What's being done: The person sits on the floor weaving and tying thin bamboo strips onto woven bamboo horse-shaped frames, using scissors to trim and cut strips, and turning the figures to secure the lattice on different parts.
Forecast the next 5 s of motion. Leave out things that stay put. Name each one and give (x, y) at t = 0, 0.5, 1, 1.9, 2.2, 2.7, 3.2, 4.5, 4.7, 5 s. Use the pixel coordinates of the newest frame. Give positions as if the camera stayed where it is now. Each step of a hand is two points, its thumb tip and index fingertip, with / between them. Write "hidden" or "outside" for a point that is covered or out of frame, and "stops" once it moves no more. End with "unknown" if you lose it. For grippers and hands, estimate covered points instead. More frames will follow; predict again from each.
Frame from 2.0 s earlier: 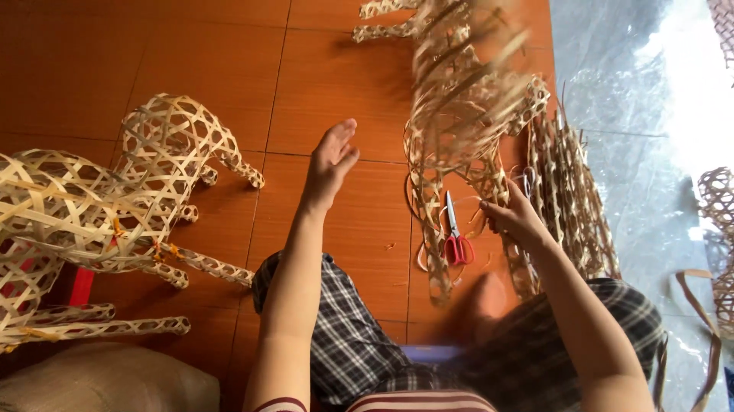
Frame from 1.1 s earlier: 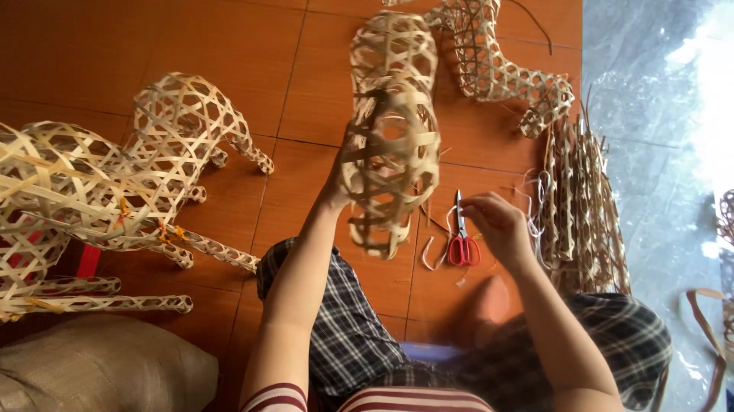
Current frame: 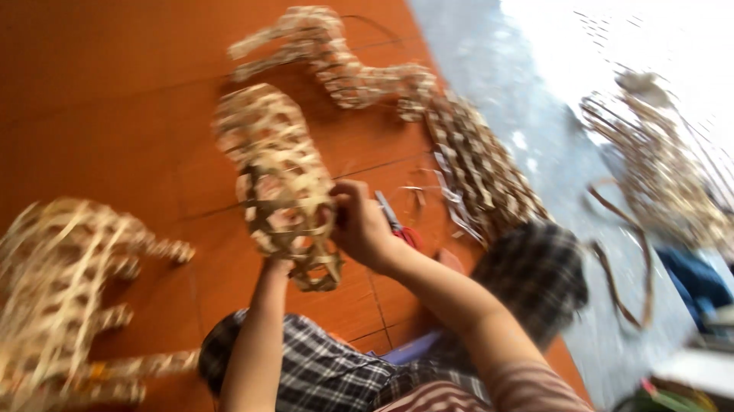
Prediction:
woven bamboo horse frame: (279, 183) (238, 160) (266, 163) (278, 172) (272, 170) (271, 158) (274, 156) (276, 150) stops
left hand: (303, 235)/(312, 213) (322, 187)/(329, 171) (244, 183)/(255, 162) (306, 198)/(259, 167) (256, 191)/(264, 170) (299, 201)/(241, 169) (292, 232)/(294, 241) (297, 234)/(292, 235) (290, 228)/(294, 233) (286, 224)/(289, 229)
right hand: (322, 210)/(339, 187) (321, 215)/(316, 177) (323, 231)/(288, 189) (327, 246)/(296, 215) (317, 239)/(300, 214) (331, 213)/(310, 189) (336, 213)/(314, 189) (332, 205)/(311, 190) stops

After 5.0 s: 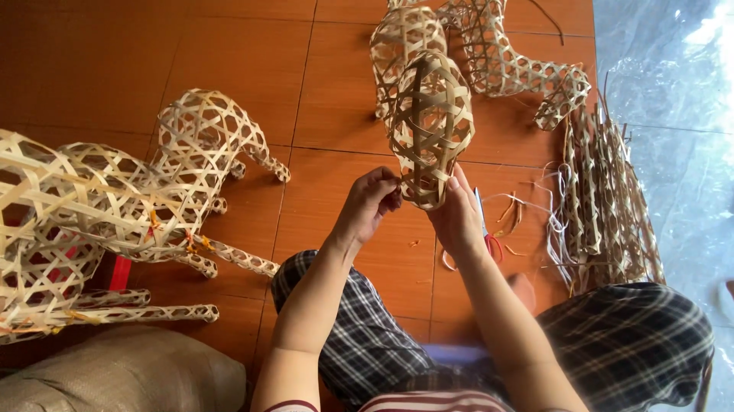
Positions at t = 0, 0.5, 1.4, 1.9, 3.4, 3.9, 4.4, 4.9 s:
woven bamboo horse frame: (422, 105) (413, 107) (394, 115) (405, 120) (402, 119) (382, 120) (355, 95) (364, 95)
red-handled scissors: (485, 232) (485, 232) (485, 232) (485, 232) (474, 247) (482, 263) (452, 218) (401, 194)
left hand: (396, 180)/(396, 186) (393, 174)/(397, 179) (403, 185)/(409, 179) (393, 176)/(395, 159) (379, 212)/(364, 153) (361, 199)/(346, 147) (347, 179)/(330, 136) (362, 182)/(349, 146)
right hand: (451, 177)/(435, 154) (461, 179)/(435, 155) (428, 190)/(400, 165) (423, 205)/(404, 165) (467, 258)/(474, 264) (465, 266)/(474, 267) (439, 225)/(441, 219) (396, 201)/(411, 175)

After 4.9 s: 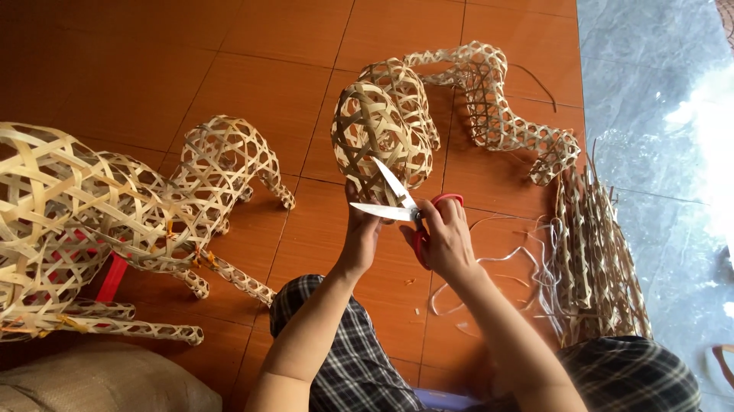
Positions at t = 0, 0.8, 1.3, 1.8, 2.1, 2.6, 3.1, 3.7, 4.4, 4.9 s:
woven bamboo horse frame: (384, 128) (375, 131) (386, 135) (413, 152) (421, 149) (434, 158) (411, 163) (385, 144) (380, 147) (364, 133)
red-handled scissors: (413, 214) (432, 232) (422, 235) (447, 215) (447, 254) (447, 311) stops
narrow woven bamboo leg tube: hidden hidden hidden hidden hidden hidden hidden (560, 253) (557, 249) (698, 165)
left hand: (375, 204)/(365, 171) (363, 199)/(345, 165) (375, 203)/(356, 167) (398, 223)/(382, 178) (393, 220)/(381, 176) (392, 224)/(392, 190) (397, 211)/(387, 188) (398, 200)/(365, 182) (393, 203)/(361, 182) (387, 175)/(348, 162)
right hand: (403, 226)/(420, 203) (419, 234)/(430, 219) (413, 234)/(426, 224) (432, 219)/(447, 206) (435, 255)/(435, 258) (418, 234)/(391, 237) (411, 217)/(371, 205) (547, 281)/(555, 295) (547, 286)/(561, 297) (671, 195)/(668, 188)

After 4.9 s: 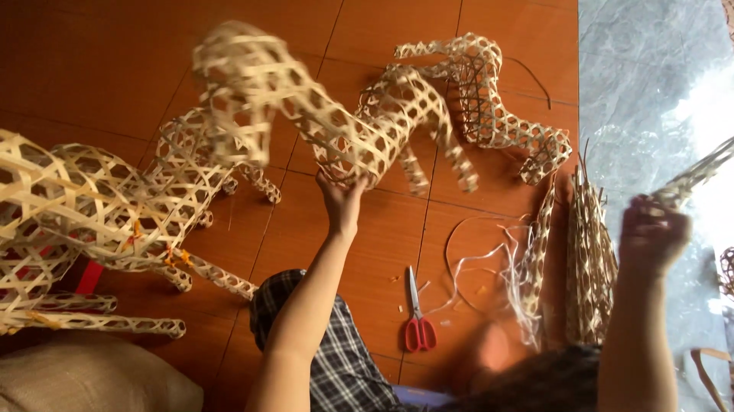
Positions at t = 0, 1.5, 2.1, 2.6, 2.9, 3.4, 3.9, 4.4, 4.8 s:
woven bamboo horse frame: (344, 128) (356, 139) (360, 134) (382, 143) (399, 146) (427, 166) (426, 162) (432, 169) (435, 184)
narrow woven bamboo leg tube: (694, 177) (523, 231) (494, 240) (540, 304) (529, 299) hidden hidden hidden hidden
left hand: (367, 174)/(327, 158) (361, 179)/(335, 173) (361, 178)/(333, 168) (375, 181)/(352, 176) (396, 193)/(371, 177) (422, 220)/(400, 200) (421, 222)/(399, 201) (413, 214)/(407, 202) (410, 211)/(411, 208)
right hand: (663, 208)/(660, 200) (545, 206)/(549, 193) (524, 199)/(497, 199) (416, 257)/(416, 248) (414, 256)/(413, 249) (399, 270)/(403, 249) (398, 274)/(398, 263) (397, 273)/(405, 261) (398, 279)/(399, 251)

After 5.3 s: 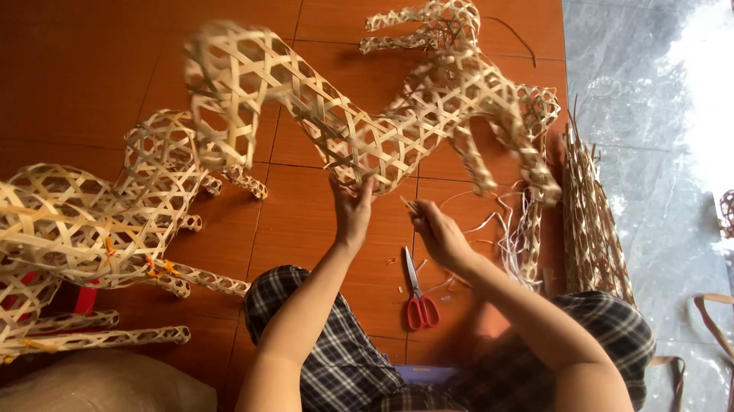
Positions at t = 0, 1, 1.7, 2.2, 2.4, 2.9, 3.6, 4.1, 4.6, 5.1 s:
woven bamboo horse frame: (373, 128) (376, 125) (359, 126) (359, 124) (363, 125) (371, 123) (373, 123) (384, 115) (383, 114) (391, 126)
narrow woven bamboo leg tube: (493, 272) (488, 254) (472, 240) (452, 248) (449, 247) (430, 249) (423, 248) (423, 242) stops
left hand: (369, 179)/(326, 163) (387, 194)/(351, 163) (374, 194)/(367, 182) (380, 188)/(341, 163) (382, 183)/(341, 164) (381, 184)/(335, 160) (386, 189)/(348, 165) (393, 193)/(359, 170) (393, 197)/(363, 176) (388, 209)/(382, 207)
right hand: (414, 221)/(414, 207) (408, 202)/(405, 186) (411, 198)/(422, 189) (408, 204)/(415, 205) (410, 199)/(406, 198) (406, 200)/(411, 186) (397, 203)/(406, 203) (414, 172)/(410, 165) (412, 173)/(414, 165) (416, 167)/(429, 153)

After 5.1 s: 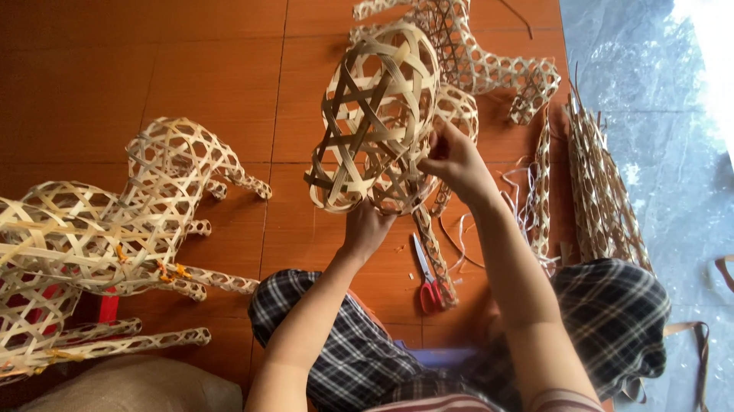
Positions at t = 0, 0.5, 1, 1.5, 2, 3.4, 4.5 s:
woven bamboo horse frame: (390, 124) (373, 115) (367, 134) (352, 159) (370, 147) (395, 155) (378, 176)
narrow woven bamboo leg tube: (429, 238) (434, 227) (417, 235) (424, 212) (429, 209) (414, 256) (399, 251)
left hand: (395, 206)/(389, 205) (397, 186)/(363, 171) (399, 189)/(355, 166) (398, 183)/(350, 161) (396, 179)/(359, 163) (357, 179)/(340, 175) (361, 208)/(363, 204)
right hand: (418, 163)/(430, 148) (417, 215)/(412, 199) (409, 200)/(404, 200) (411, 190)/(409, 180) (416, 185)/(412, 175) (392, 234)/(390, 224) (401, 233)/(397, 224)

